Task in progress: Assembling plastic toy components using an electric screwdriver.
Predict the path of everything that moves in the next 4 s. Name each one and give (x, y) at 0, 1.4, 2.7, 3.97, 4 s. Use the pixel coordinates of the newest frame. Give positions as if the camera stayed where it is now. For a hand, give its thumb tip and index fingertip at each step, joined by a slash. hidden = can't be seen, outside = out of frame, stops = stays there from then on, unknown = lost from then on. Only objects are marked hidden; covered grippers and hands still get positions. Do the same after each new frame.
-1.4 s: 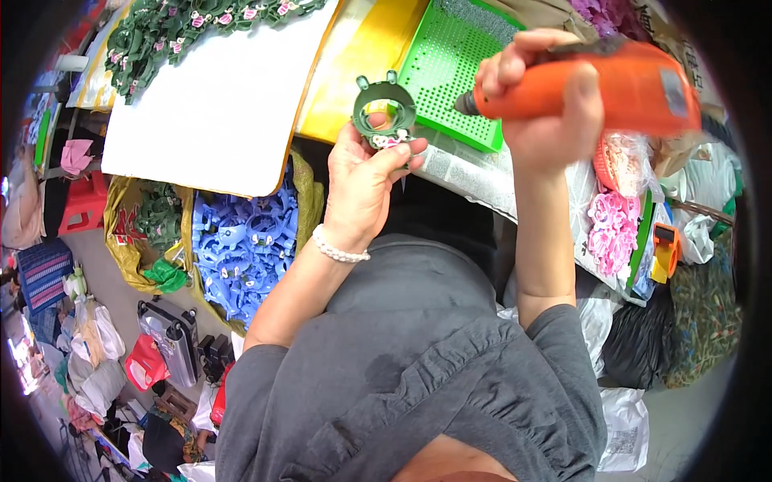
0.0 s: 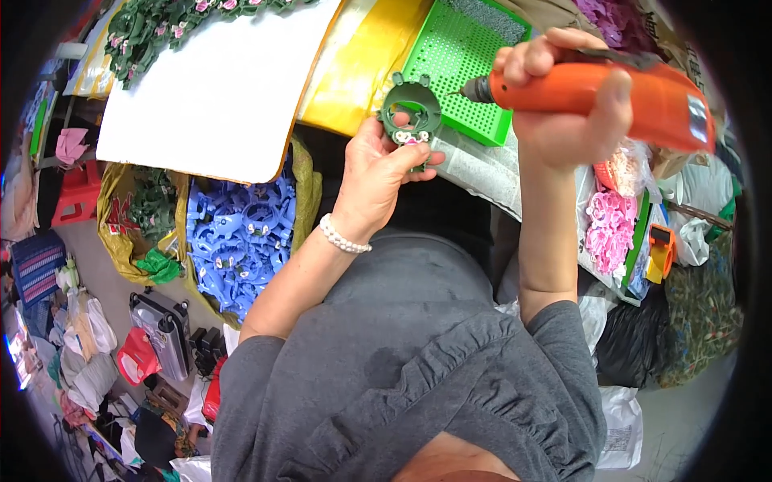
orange electric screwdriver: (597, 94) (600, 152) (580, 116) (574, 106) (573, 106)
green plastic toy shell: (411, 114) (401, 90) hidden hidden hidden
left hand: (425, 143)/(409, 119) (416, 127)/(393, 99) (180, 4)/outside outside outside
right hand: (636, 99)/(557, 33) (666, 196)/(592, 83) (578, 115)/(539, 76) (562, 104)/(531, 72) (560, 103)/(530, 72)

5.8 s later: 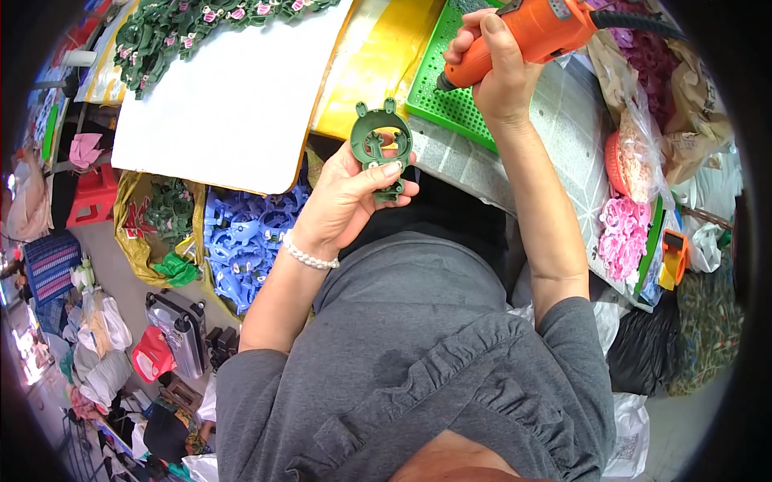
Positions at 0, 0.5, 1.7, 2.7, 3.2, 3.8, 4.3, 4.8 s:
orange electric screwdriver: (523, 39) (529, 46) (589, 130) (567, 140) (535, 53) (531, 53) (522, 48) (586, 86)
green plastic toy shell: (381, 145) (393, 139) (395, 125) (397, 127) (387, 126) (381, 131) (382, 136) (395, 134)
left hand: (397, 166)/(395, 143) (405, 173)/(400, 138) (416, 152)/(400, 123) (422, 158)/(406, 128) (406, 156)/(385, 126) (413, 162)/(394, 120) (408, 168)/(401, 120) (421, 165)/(407, 129)
right hand: (490, 16)/(486, 15) (518, 41)/(500, 25) (634, 155)/(530, 58) (575, 153)/(490, 84) (503, 35)/(476, 24) (527, 60)/(506, 37) (510, 37)/(493, 26) (614, 69)/(560, 33)

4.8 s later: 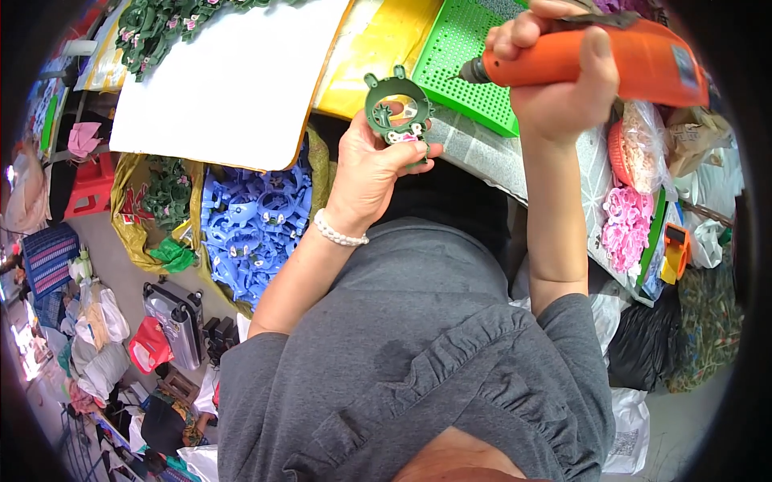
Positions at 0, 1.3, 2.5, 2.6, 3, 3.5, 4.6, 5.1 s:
orange electric screwdriver: (591, 63) (560, 162) (572, 84) (570, 83) (570, 81) (570, 81) (568, 85) (575, 100)
green plastic toy shell: (398, 112) (414, 108) (390, 105) (390, 104) (397, 108) (415, 85) (447, 91) (440, 89)
left hand: (424, 143)/(410, 107) (442, 133)/(418, 114) (372, 112)/(421, 82) (370, 112)/(419, 80) (380, 121)/(430, 74) (400, 101)/(412, 50) (445, 121)/(439, 36) (432, 108)/(430, 44)
right hand: (618, 47)/(564, 11) (561, 185)/(499, 93) (520, 72)/(509, 49) (510, 74)/(506, 48) (506, 73)/(505, 48) (478, 94)/(489, 48) (479, 95)/(491, 59) (480, 98)/(502, 67)

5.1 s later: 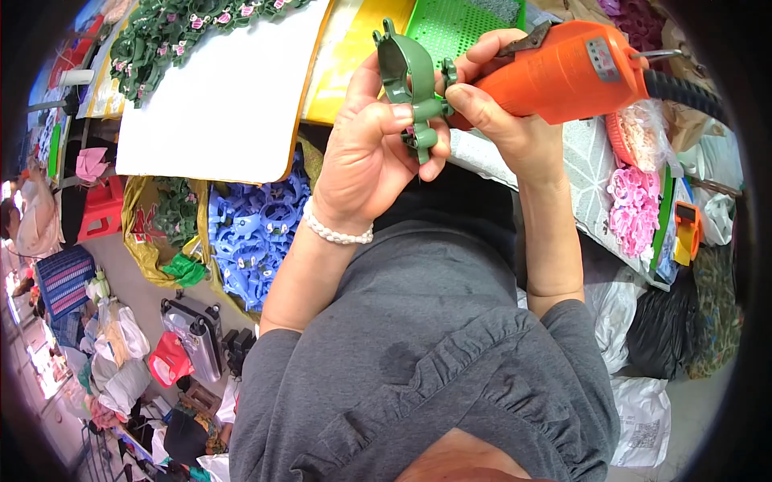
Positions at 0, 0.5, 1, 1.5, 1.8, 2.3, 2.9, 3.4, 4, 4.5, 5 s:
orange electric screwdriver: (552, 78) (568, 65) (593, 89) (550, 140) (541, 120) (540, 124) (531, 126) (559, 77) (553, 56) (562, 69) (566, 74)
green plastic toy shell: (413, 87) (374, 83) (373, 104) (389, 112) (386, 109) (391, 109) (395, 110) (374, 113) (367, 116) (407, 99) (429, 93)
left hand: (405, 107)/(399, 44) (394, 107)/(395, 70) (407, 122)/(393, 80) (425, 131)/(398, 96) (423, 128)/(397, 100) (430, 129)/(400, 101) (432, 132)/(401, 99) (409, 132)/(390, 90) (368, 148)/(392, 68) (396, 127)/(423, 53) (447, 127)/(421, 58)
right hand: (453, 90)/(473, 56) (501, 59)/(506, 26) (572, 70)/(536, 41) (647, 244)/(525, 63) (607, 180)/(495, 51) (582, 164)/(484, 52) (565, 162)/(484, 51) (571, 91)/(513, 18) (467, 82)/(466, 30) (459, 113)/(459, 65) (469, 112)/(470, 71)

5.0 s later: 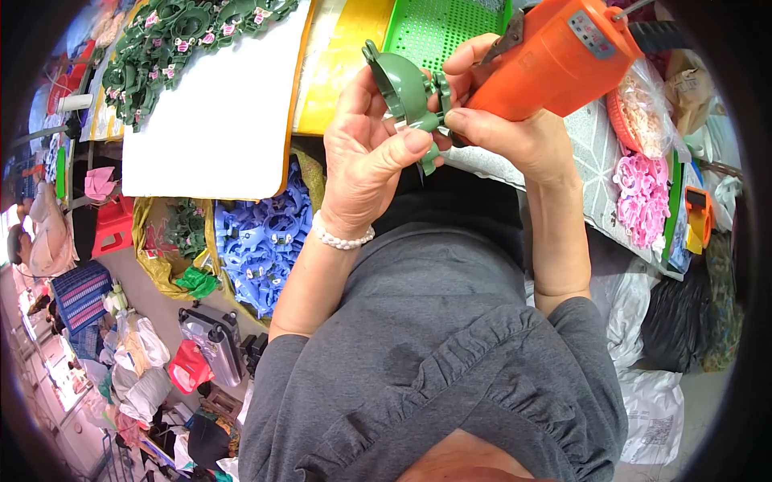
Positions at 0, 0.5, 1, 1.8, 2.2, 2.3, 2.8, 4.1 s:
orange electric screwdriver: (552, 63) (548, 62) (546, 62) (590, 67) (546, 58) (550, 57) (551, 64) (547, 41)
green plastic toy shell: (408, 99) (403, 98) (396, 97) (325, 107) (146, 229) (137, 228) hidden hidden
left hand: (427, 133)/(399, 61) (420, 132)/(392, 52) (419, 136)/(369, 43) (353, 148)/(286, 72) (169, 219)/(120, 229) (158, 216)/(113, 234) (174, 186)/(140, 192) (177, 22)/(167, 11)
right hand: (451, 115)/(449, 70) (451, 111)/(450, 65) (444, 113)/(444, 63) (534, 64)/(519, 25) (504, 50)/(489, 20) (509, 49)/(494, 19) (492, 66)/(489, 35) (483, 42)/(484, 19)

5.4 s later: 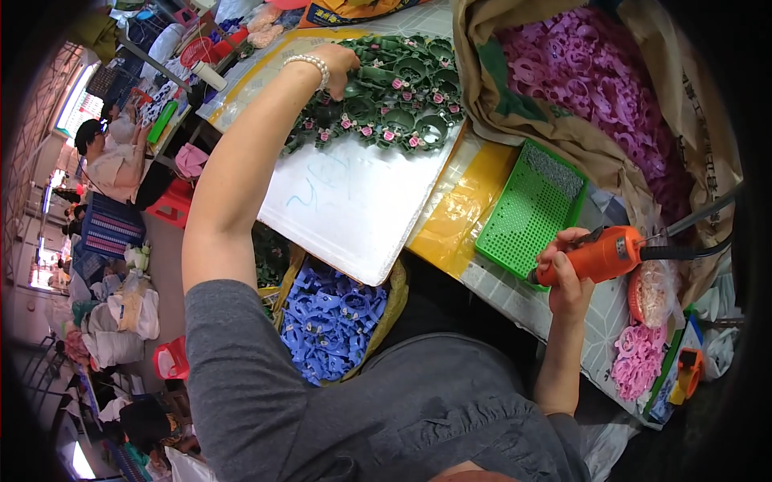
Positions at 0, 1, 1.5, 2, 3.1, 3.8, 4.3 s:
orange electric screwdriver: (594, 258) (592, 263) (594, 264) (592, 268) (592, 206) (580, 208) (585, 217)
green plastic toy shell: hidden (341, 93) (364, 140) (394, 190) (450, 244) (460, 242) (465, 248)
left hand: (332, 97)/(356, 66) (328, 107)/(334, 76) (364, 165)/(358, 120) (406, 208)/(398, 177) (460, 262)/(462, 232) (467, 261)/(474, 238) (475, 278)/(474, 235)
right hand: (556, 254)/(564, 233) (557, 258)/(563, 235) (558, 259)/(564, 235) (560, 264)/(565, 238) (561, 200)/(553, 181) (563, 192)/(562, 180) (568, 201)/(566, 188)

